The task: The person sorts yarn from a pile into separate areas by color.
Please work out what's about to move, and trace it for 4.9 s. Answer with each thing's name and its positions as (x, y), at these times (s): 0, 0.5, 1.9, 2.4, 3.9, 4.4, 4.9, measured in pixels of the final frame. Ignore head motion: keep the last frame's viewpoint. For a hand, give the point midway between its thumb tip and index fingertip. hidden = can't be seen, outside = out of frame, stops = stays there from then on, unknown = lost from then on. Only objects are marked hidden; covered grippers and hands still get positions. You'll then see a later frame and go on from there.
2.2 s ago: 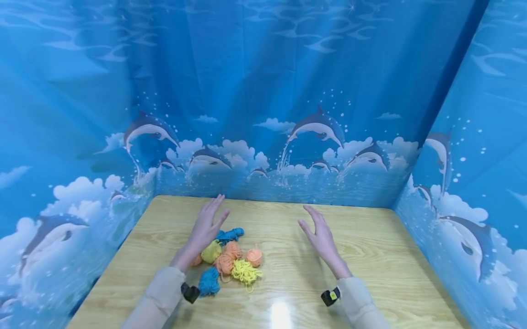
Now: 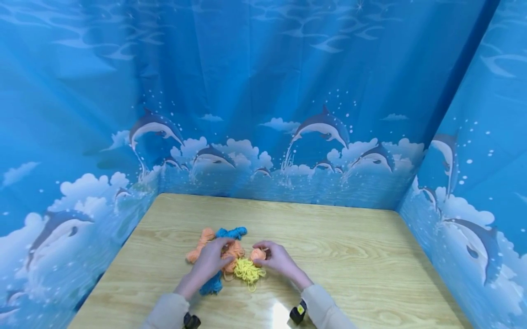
small orange yarn ball: (258, 255) (262, 250) (304, 228) (318, 222) (321, 227) stops
loose orange yarn bundle: (234, 256) (234, 256) (234, 256) (234, 256) (235, 251) (237, 247) (239, 242)
left hand: (233, 250) (233, 250) (234, 248) (234, 246) (235, 245) (237, 241) (239, 235)
right hand: (252, 254) (257, 250) (300, 226) (315, 219) (319, 224) stops

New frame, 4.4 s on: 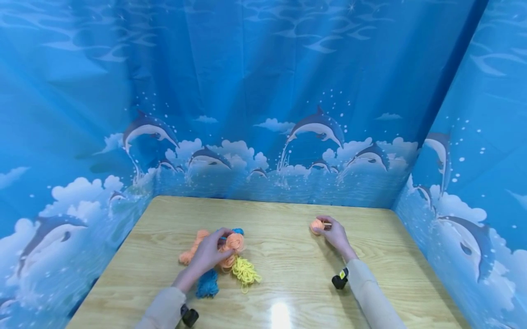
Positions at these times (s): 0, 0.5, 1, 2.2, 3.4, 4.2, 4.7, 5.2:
loose orange yarn bundle: (233, 249) (235, 243) (240, 235) (276, 225) (299, 227) (304, 230) stops
left hand: (234, 242) (235, 236) (241, 228) (278, 217) (297, 218) (297, 216) (289, 208) (279, 208)

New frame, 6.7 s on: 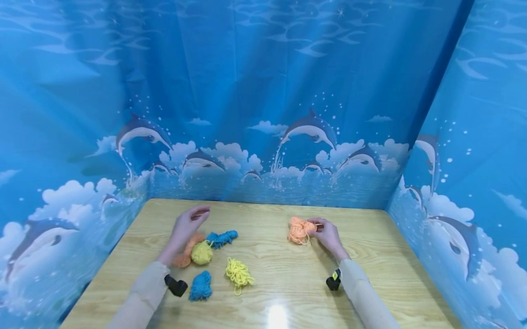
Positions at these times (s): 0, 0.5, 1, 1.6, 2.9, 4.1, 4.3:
long orange yarn skein: (189, 250) (189, 250) (189, 250) (190, 249) (197, 223) (234, 209) (241, 208)
left hand: (208, 210) (191, 228) (190, 242) (190, 244) (197, 218) (235, 207) (241, 205)

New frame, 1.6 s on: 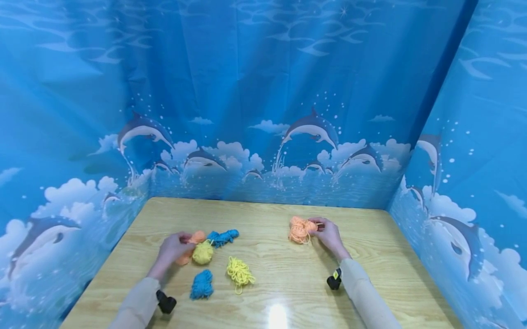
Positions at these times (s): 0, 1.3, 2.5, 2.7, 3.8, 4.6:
long orange yarn skein: (191, 248) (198, 221) (235, 208) (242, 207) (267, 222) (283, 227)
left hand: (191, 242) (199, 217) (236, 207) (243, 204) (267, 218) (283, 222)

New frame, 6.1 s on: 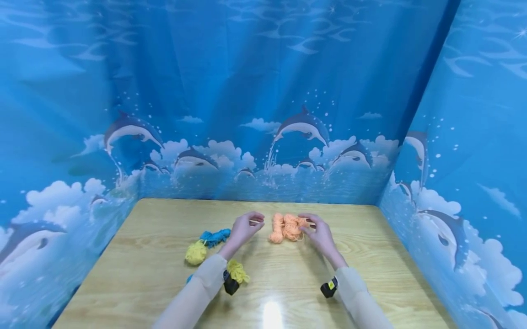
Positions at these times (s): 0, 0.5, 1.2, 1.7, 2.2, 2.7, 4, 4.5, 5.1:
loose yellow yarn bundle: (237, 272) (237, 272) (237, 272) (237, 272) (228, 269) (228, 270) (271, 255) (294, 250) (306, 254)
left hand: (264, 221) (258, 224) (232, 226) (205, 234) (199, 245) (199, 250) stops
right hand: (299, 222) (286, 226) (261, 236) (239, 250) (226, 264) (226, 272) (268, 255) (292, 251) (305, 252)

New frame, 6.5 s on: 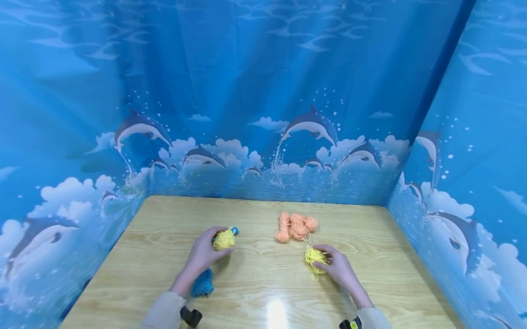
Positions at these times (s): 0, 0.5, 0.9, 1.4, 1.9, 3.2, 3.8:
yellow yarn ball: (224, 240) (235, 241) (250, 243) (268, 249) (283, 253) (297, 262) (295, 263)
left hand: (228, 239) (239, 240) (254, 243) (273, 250) (288, 253) (300, 263) (294, 251)

